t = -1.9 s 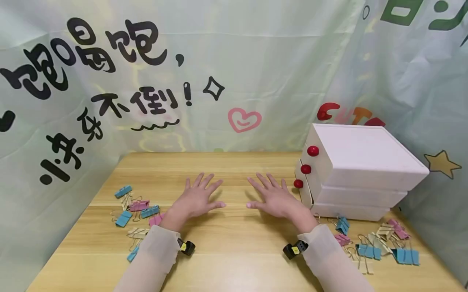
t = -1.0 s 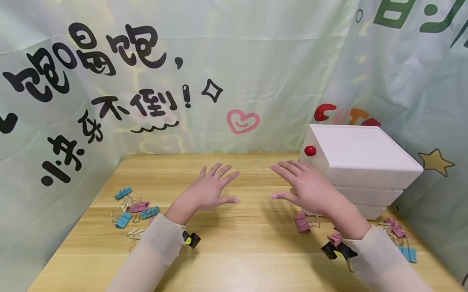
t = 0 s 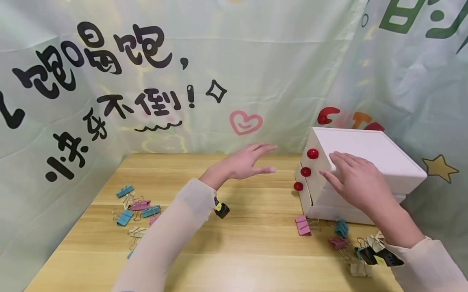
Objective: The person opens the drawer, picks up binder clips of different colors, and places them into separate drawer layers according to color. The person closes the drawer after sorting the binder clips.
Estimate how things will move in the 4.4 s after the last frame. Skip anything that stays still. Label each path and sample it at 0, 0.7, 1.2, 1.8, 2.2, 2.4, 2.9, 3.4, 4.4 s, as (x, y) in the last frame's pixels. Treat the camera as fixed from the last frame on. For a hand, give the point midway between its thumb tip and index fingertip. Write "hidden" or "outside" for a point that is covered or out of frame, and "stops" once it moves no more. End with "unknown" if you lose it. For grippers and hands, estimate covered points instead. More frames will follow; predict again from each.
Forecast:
white three-drawer box with red knobs: (355, 174) (352, 173) (333, 169) (326, 168) (320, 166) (320, 166) (315, 167) (301, 165) (286, 168)
left hand: (280, 159) (294, 150) (307, 145) (306, 155) (302, 156) (303, 158) (299, 159) (291, 163) (278, 149)
right hand: (331, 167) (330, 166) (315, 168) (311, 168) (308, 166) (309, 168) (308, 168) (306, 167) (308, 164)

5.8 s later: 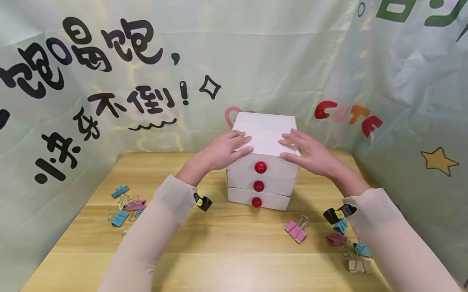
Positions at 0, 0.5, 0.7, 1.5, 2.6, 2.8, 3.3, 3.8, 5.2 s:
white three-drawer box with red knobs: (262, 160) (251, 159) (247, 159) (239, 157) stops
left hand: (255, 144) (242, 145) (237, 145) (229, 144) (239, 169) (241, 169) (244, 164) (245, 162) (246, 187)
right hand: (285, 150) (274, 147) (269, 147) (259, 145) (256, 141) stops

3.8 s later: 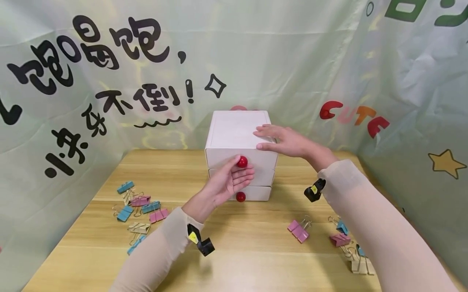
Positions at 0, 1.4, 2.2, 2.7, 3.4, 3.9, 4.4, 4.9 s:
left hand: (249, 161) (250, 186) (245, 188) (234, 195) (209, 196) (185, 192) (171, 200) (166, 211)

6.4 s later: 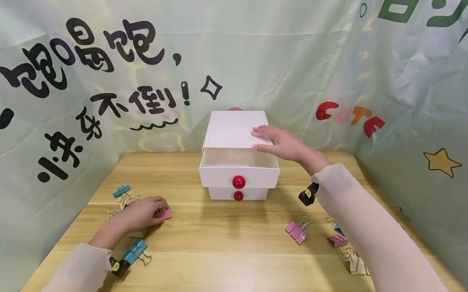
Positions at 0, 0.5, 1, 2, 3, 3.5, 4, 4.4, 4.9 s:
pink binder clip: (164, 215) (167, 214) (168, 214) (167, 211) (169, 197) (175, 187) (178, 175) (185, 166) (200, 156)
left hand: (169, 217) (172, 213) (172, 209) (170, 204) (175, 197) (181, 186) (185, 175) (193, 167) (208, 158)

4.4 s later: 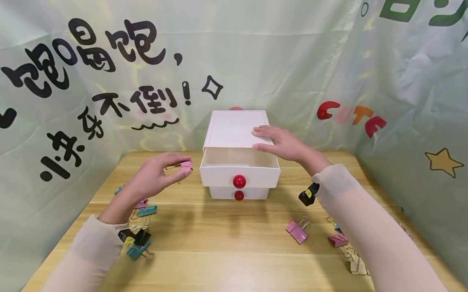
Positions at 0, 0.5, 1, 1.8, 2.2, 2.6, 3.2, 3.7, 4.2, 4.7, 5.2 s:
pink binder clip: (186, 165) (200, 156) (216, 156) (228, 158) (225, 160) (223, 162) (219, 166) stops
left hand: (193, 166) (209, 158) (224, 158) (236, 161) (238, 159) (231, 157) (208, 162) (186, 172) (173, 179) (161, 184) (149, 190)

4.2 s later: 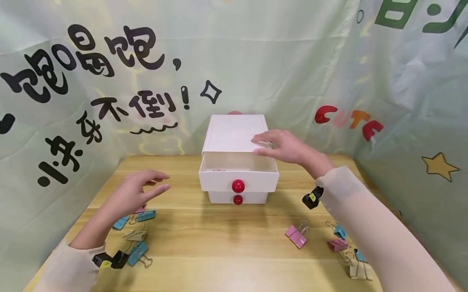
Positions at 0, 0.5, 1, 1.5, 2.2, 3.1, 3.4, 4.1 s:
pink binder clip: (139, 208) (139, 208) (139, 208) (139, 208) (139, 207) (149, 204) (151, 198) (160, 188)
left hand: (172, 183) (160, 189) (147, 194) (146, 198) (147, 206) (154, 205) (155, 201) (165, 190)

